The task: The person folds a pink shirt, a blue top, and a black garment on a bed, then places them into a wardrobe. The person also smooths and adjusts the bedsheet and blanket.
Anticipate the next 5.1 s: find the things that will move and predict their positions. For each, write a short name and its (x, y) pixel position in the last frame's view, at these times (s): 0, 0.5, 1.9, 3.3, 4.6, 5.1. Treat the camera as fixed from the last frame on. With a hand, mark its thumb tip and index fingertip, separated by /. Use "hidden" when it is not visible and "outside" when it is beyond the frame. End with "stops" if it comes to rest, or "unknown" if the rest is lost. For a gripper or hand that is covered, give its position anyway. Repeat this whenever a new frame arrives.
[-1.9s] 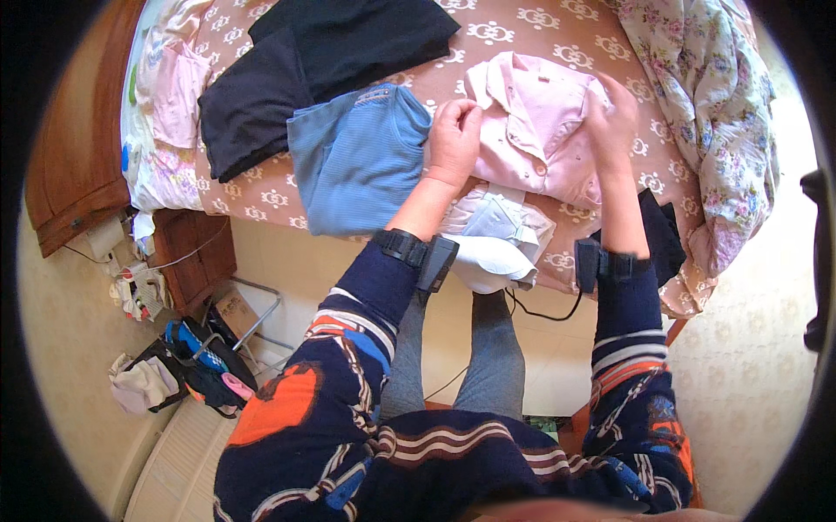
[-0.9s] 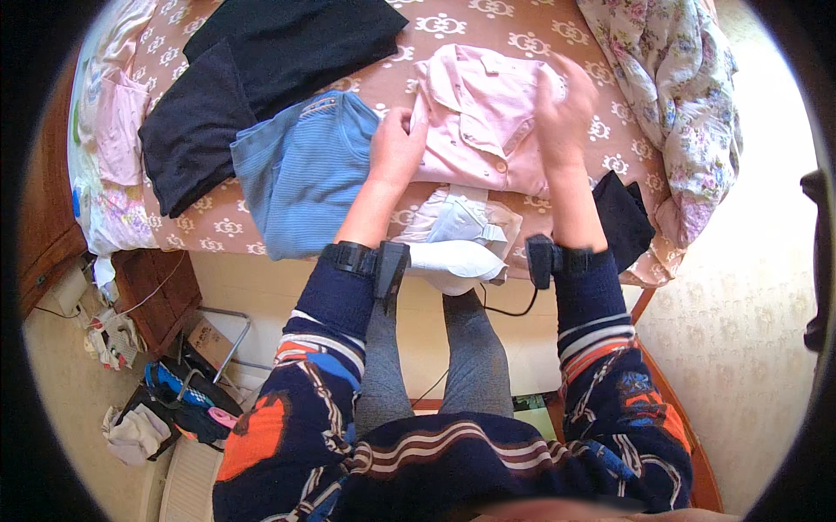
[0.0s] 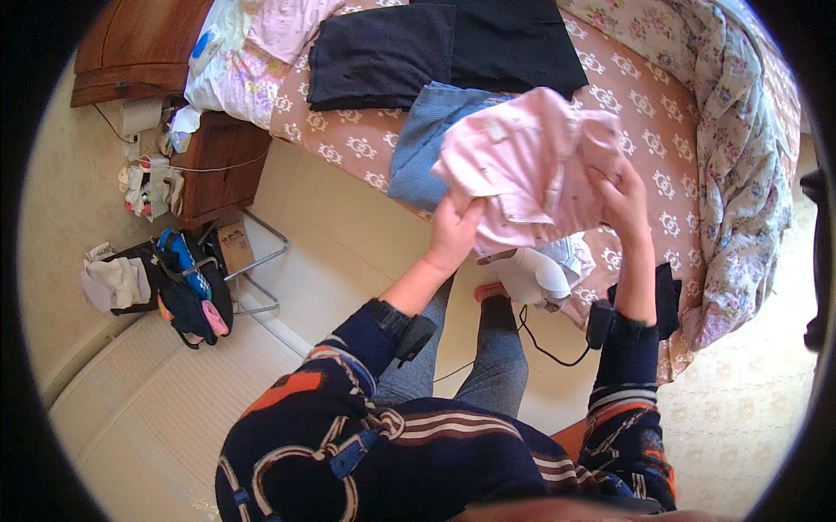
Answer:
pink buttoned shirt: (529, 167) (469, 167) (453, 167) outside (317, 9) (283, 48)
pale pink folded garment: (290, 23) (290, 23) (290, 23) (290, 23) (315, 38) hidden
left hand: (483, 199)/(480, 184) (453, 208)/(448, 204) (440, 218)/(433, 207) (241, 15)/(248, 16) (311, 35)/(320, 42) (273, 94)/(297, 86)
right hand: (592, 172)/(594, 160) (494, 127)/(502, 117) (515, 154)/(514, 142) outside (343, 7)/(354, 23) (281, 39)/(284, 35)

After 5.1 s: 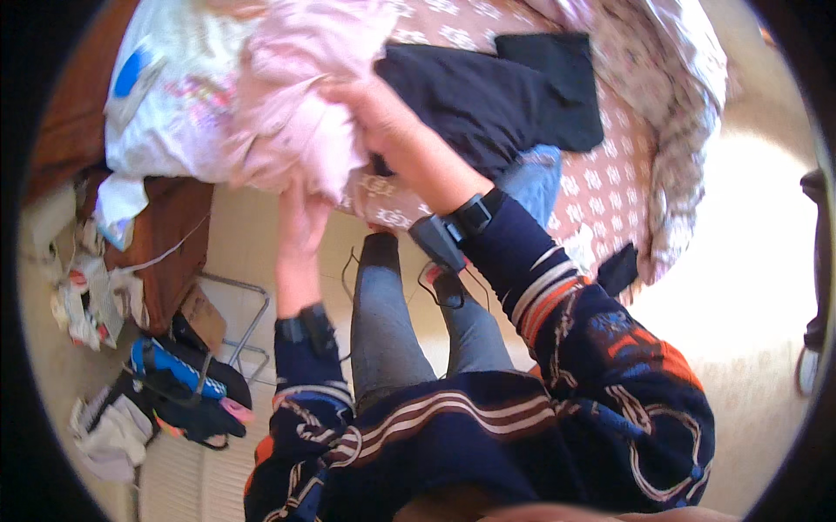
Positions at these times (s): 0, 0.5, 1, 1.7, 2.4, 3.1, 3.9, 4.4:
pink buttoned shirt: (303, 98) (575, 249) (615, 347) (582, 370) (565, 437) (420, 518) outside (347, 521)
blue ribbed top: (533, 183) (545, 202) (553, 215) (599, 241) (542, 382) (506, 467) outside outside
white sliding wardrobe door: (196, 483) (196, 483) (196, 483) (196, 483) (196, 483) (196, 483) (196, 483) outside
left hand: (294, 173)/(315, 152) (446, 225)/(430, 204) (492, 179)/(476, 166) (530, 206)/(520, 196) (459, 351)/(449, 344) (485, 414)/(480, 404) outside/(488, 521) outside
right hand: (325, 92)/(312, 79) (601, 286)/(589, 257) (626, 372)/(623, 351) (587, 405)/(582, 383) (561, 469)/(553, 447) outside/(414, 521) outside outside

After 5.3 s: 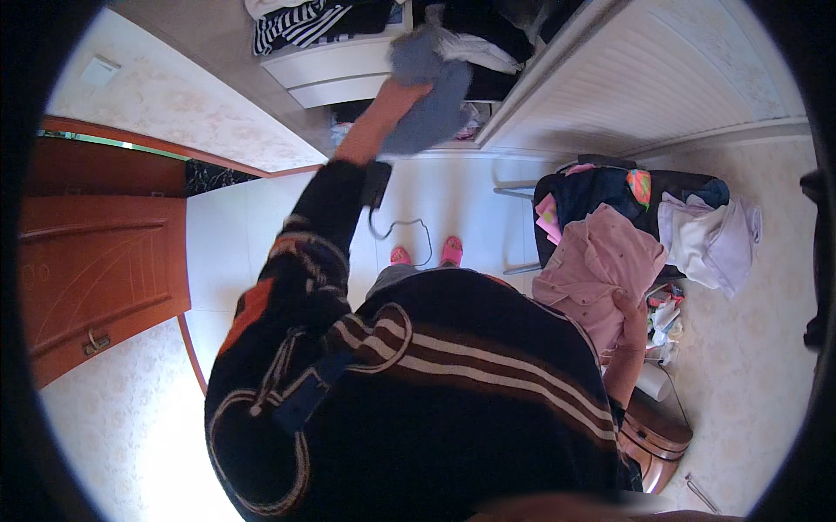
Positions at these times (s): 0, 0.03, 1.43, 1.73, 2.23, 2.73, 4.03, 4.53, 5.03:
pink buttoned shirt: (598, 271) (598, 272) (495, 110) (472, 142) (416, 155) (437, 124) (439, 123) (450, 113) (446, 119)
blue ribbed top: (428, 91) (416, 112) (328, 287) (335, 280) (381, 256) (398, 227) (388, 213) stops
left hand: (434, 82)/(425, 72) (419, 104)/(413, 95) (321, 281)/(316, 282) (331, 277)/(328, 279) (391, 261)/(389, 265) (417, 241)/(415, 246) (414, 250)/(411, 258) (409, 248)/(405, 258) (413, 243)/(409, 248)
right hand: (620, 292)/(621, 274) (620, 293)/(621, 274) (518, 89)/(516, 78) (496, 123)/(492, 114) (445, 140)/(443, 134) (456, 98)/(458, 91) (438, 89)/(443, 76) (436, 73)/(441, 61) (436, 70)/(440, 59)

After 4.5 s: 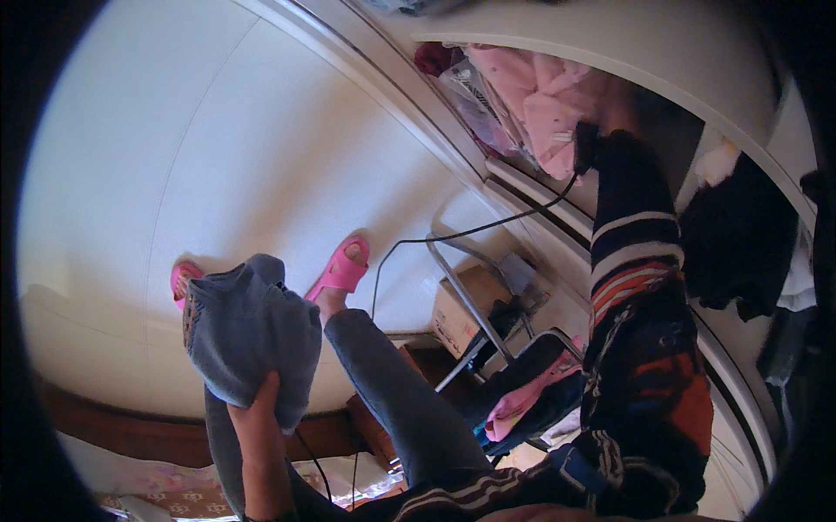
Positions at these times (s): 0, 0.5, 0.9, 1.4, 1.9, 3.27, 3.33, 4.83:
pink buttoned shirt: (542, 102) (532, 105) (540, 102) (605, 146) stops
blue ribbed top: (255, 337) (268, 332) (279, 315) (321, 286) (318, 284) outside stops
left hand: (268, 372)/(242, 354) (285, 375)/(261, 346) (287, 368)/(273, 337) (288, 393)/(294, 348) (292, 441)/(263, 385) (248, 455)/(239, 444) (243, 450)/(236, 441) outside
right hand: (595, 35)/(612, 35) (610, 39)/(624, 37) (535, 90)/(548, 73) (373, 265)/(349, 258) (413, 363)/(319, 353) (507, 44)/(505, 30) (503, 138)/(497, 113) outside

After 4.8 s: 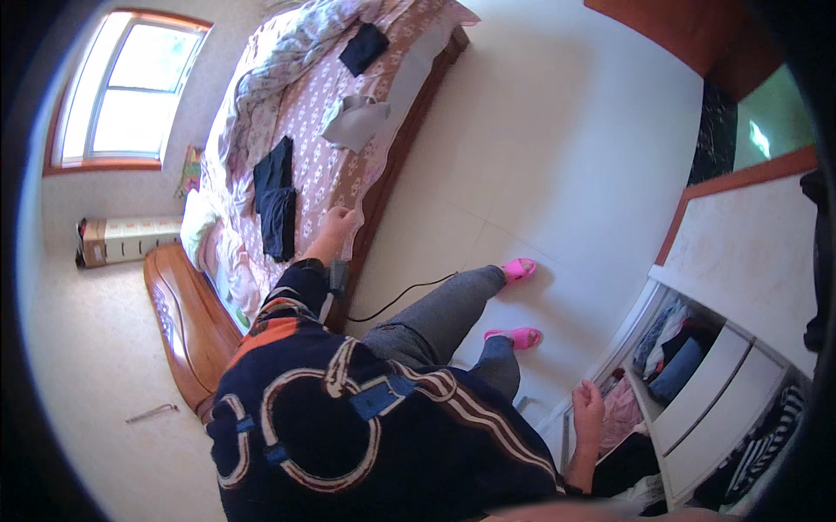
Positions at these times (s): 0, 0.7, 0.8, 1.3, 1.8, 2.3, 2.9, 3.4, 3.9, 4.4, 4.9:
small black folded garment: (363, 48) (363, 48) (363, 48) (367, 50) (382, 66) (584, 228) (692, 329) (686, 329) (686, 329) hidden hidden
pale grey and white bras: (354, 123) (353, 117) (359, 119) (364, 123) (361, 137) (429, 151) (543, 250) (540, 242) (537, 217) (534, 211) (652, 230)
white wardrobe drawer: (722, 424) (722, 424) (722, 424) (722, 424) (722, 424) (722, 424) (722, 424) (722, 424) (722, 424) (726, 362) (680, 333)
left hand: (358, 212)/(352, 218) (352, 132)/(335, 112) (350, 131)/(334, 111) (353, 132)/(338, 114) (345, 136)/(337, 125) (419, 155)/(418, 157) (529, 244)/(526, 243) (528, 234)/(526, 234) (520, 207)/(519, 205) (515, 200)/(512, 201) (633, 213)/(629, 201)
right hand: (571, 394)/(580, 384) (473, 155)/(482, 156) (431, 105)/(441, 106) (374, 50)/(388, 55) (387, 71)/(396, 67) (588, 243)/(600, 243) (679, 325)/(691, 340) (689, 351)/(686, 348) (702, 374)/(702, 371) (698, 373)/(698, 374) (641, 334)/(643, 336)

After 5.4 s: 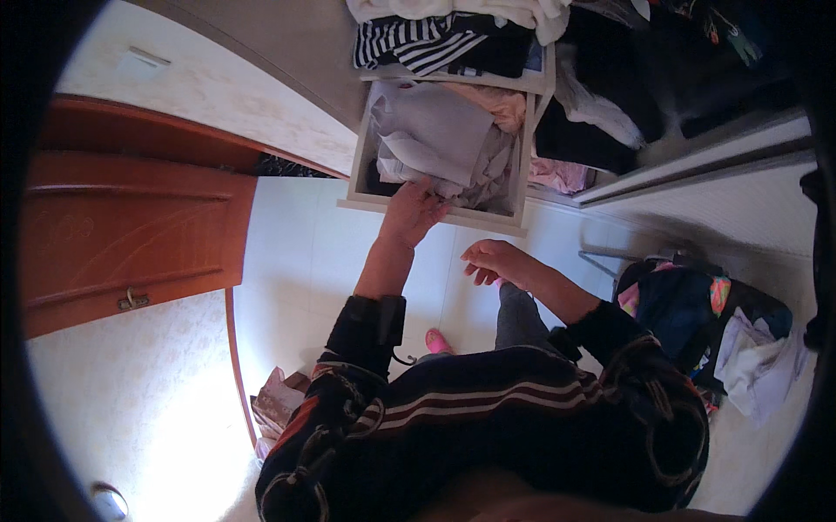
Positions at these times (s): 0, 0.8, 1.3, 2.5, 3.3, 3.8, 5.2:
pale grey and white bras: (428, 134) (414, 126) (433, 93) (433, 93) (433, 93) hidden hidden
white wardrobe drawer: (434, 213) (434, 213) (439, 141) (427, 119) (426, 135) (421, 126) hidden
left hand: (421, 175)/(431, 177) (379, 305)/(367, 298) (363, 370)/(363, 364) (382, 401)/(387, 397) (377, 379)/(381, 375) (387, 384)/(391, 379) (427, 485)/(430, 479)
right hand: (467, 254)/(463, 259) (422, 182)/(412, 138) (453, 163)/(453, 143) (482, 111)/(482, 93) (464, 134)/(471, 105) (443, 128)/(443, 87) (334, 300)/(325, 293)

